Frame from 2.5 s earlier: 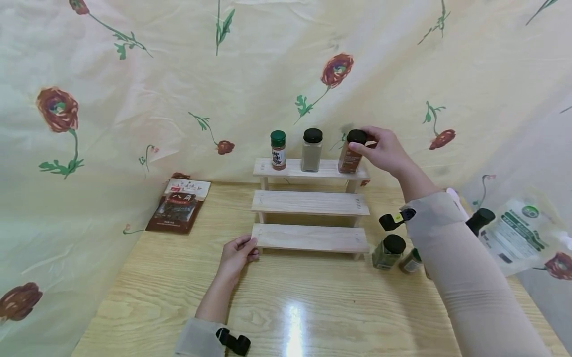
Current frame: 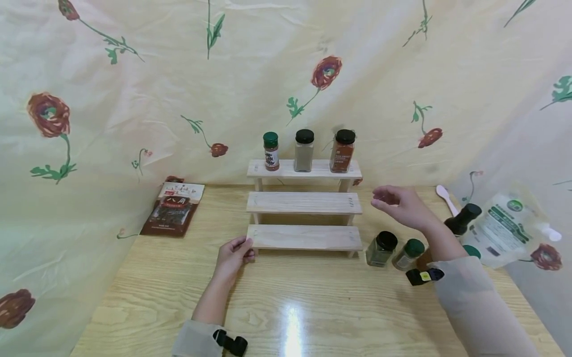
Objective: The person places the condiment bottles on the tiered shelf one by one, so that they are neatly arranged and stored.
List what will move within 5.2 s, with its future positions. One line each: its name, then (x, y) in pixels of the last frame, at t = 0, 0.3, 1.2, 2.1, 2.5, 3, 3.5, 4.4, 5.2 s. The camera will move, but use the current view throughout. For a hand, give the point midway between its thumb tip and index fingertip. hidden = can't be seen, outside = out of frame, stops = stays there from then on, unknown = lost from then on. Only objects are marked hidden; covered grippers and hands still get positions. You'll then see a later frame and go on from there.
dark glass sauce bottle: (459, 223) (459, 223) (459, 223) (459, 223) (459, 223) (459, 223) (457, 225) (447, 224) (430, 209)
right hand: (382, 197) (387, 207) (406, 214) (470, 199) (474, 203) (471, 208) (473, 207) (461, 211) (445, 195)

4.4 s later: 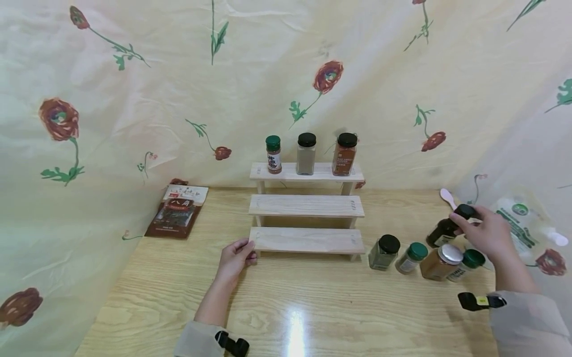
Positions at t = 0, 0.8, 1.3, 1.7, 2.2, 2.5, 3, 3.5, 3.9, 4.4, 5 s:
dark glass sauce bottle: (449, 227) (431, 212) (418, 206) (405, 199) (383, 194) (376, 192) (362, 191) (344, 188) (328, 187) (311, 186) (292, 184)
right hand: (464, 214) (448, 198) (433, 190) (418, 183) (396, 176) (387, 174) (371, 173) (352, 172) (335, 171) (317, 171) (296, 168)

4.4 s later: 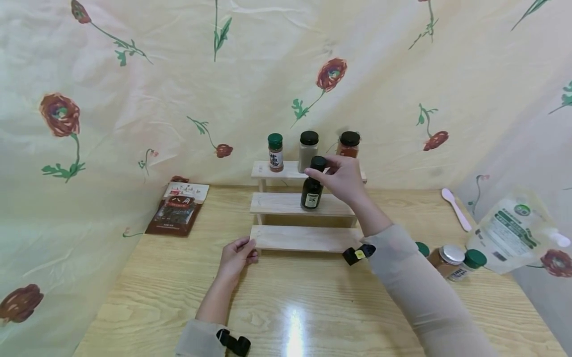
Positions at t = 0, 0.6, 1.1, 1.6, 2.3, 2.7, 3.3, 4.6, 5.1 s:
dark glass sauce bottle: (314, 184) (294, 182) (279, 181) (273, 183) stops
right hand: (319, 170) (298, 166) (280, 166) (273, 169) (279, 175) (296, 182) (321, 193) (364, 212) (379, 215)

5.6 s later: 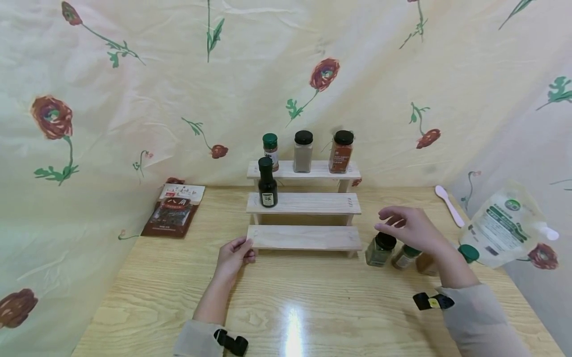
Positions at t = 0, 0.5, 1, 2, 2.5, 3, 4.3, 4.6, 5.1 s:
green herb jar with black lid: (380, 249) (380, 249) (382, 250) (378, 226) (365, 204) (350, 196) (311, 190) (306, 188) (304, 188)
right hand: (386, 221) (389, 235) (391, 242) (390, 218) (380, 194) (362, 186) (318, 179) (313, 179) (310, 179)

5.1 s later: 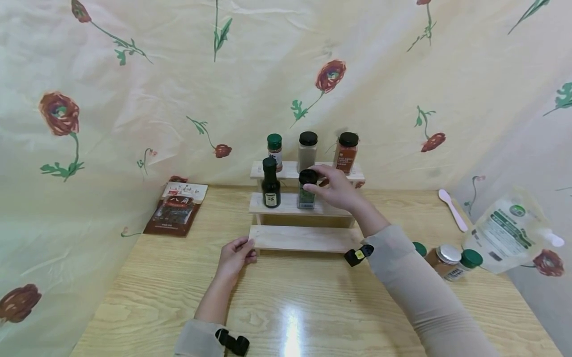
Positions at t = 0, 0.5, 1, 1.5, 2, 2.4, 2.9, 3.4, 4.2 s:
right hand: (314, 180) (315, 180) (333, 187) (351, 201) (370, 209) (387, 215) (407, 224) (418, 238) (425, 253)

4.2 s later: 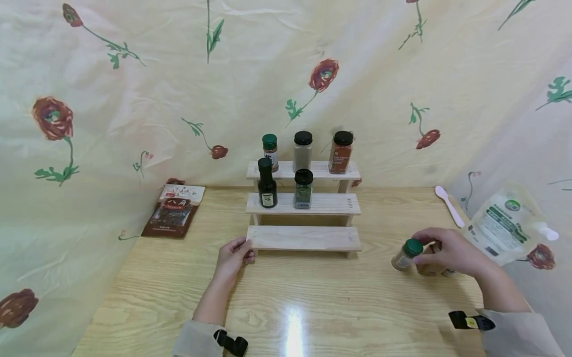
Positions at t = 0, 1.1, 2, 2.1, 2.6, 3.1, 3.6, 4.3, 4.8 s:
small shaker with green cap: (407, 254) (403, 237) (382, 206) (380, 203) (366, 195) (353, 192) (344, 191) stops
right hand: (421, 249) (416, 233) (397, 198) (394, 196) (381, 187) (365, 183) (353, 182) (353, 185) (365, 194)

